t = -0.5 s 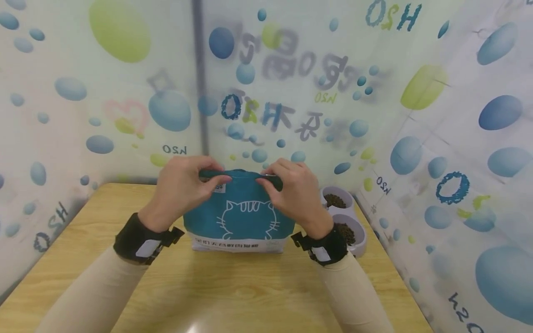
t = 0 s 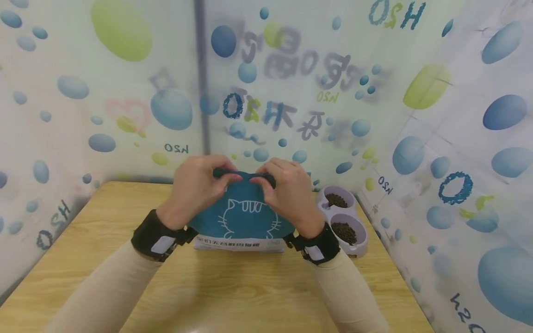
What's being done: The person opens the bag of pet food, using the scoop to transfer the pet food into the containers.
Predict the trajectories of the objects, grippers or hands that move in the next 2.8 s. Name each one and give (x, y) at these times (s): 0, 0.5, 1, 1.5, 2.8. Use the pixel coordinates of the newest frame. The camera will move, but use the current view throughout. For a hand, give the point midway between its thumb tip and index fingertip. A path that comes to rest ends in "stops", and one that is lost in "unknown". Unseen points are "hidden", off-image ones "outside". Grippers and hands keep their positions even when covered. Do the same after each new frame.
left hand: (234, 175) (235, 175) (243, 179) (236, 180) (220, 174)
right hand: (249, 178) (245, 178) (246, 178) (251, 180) (288, 174)

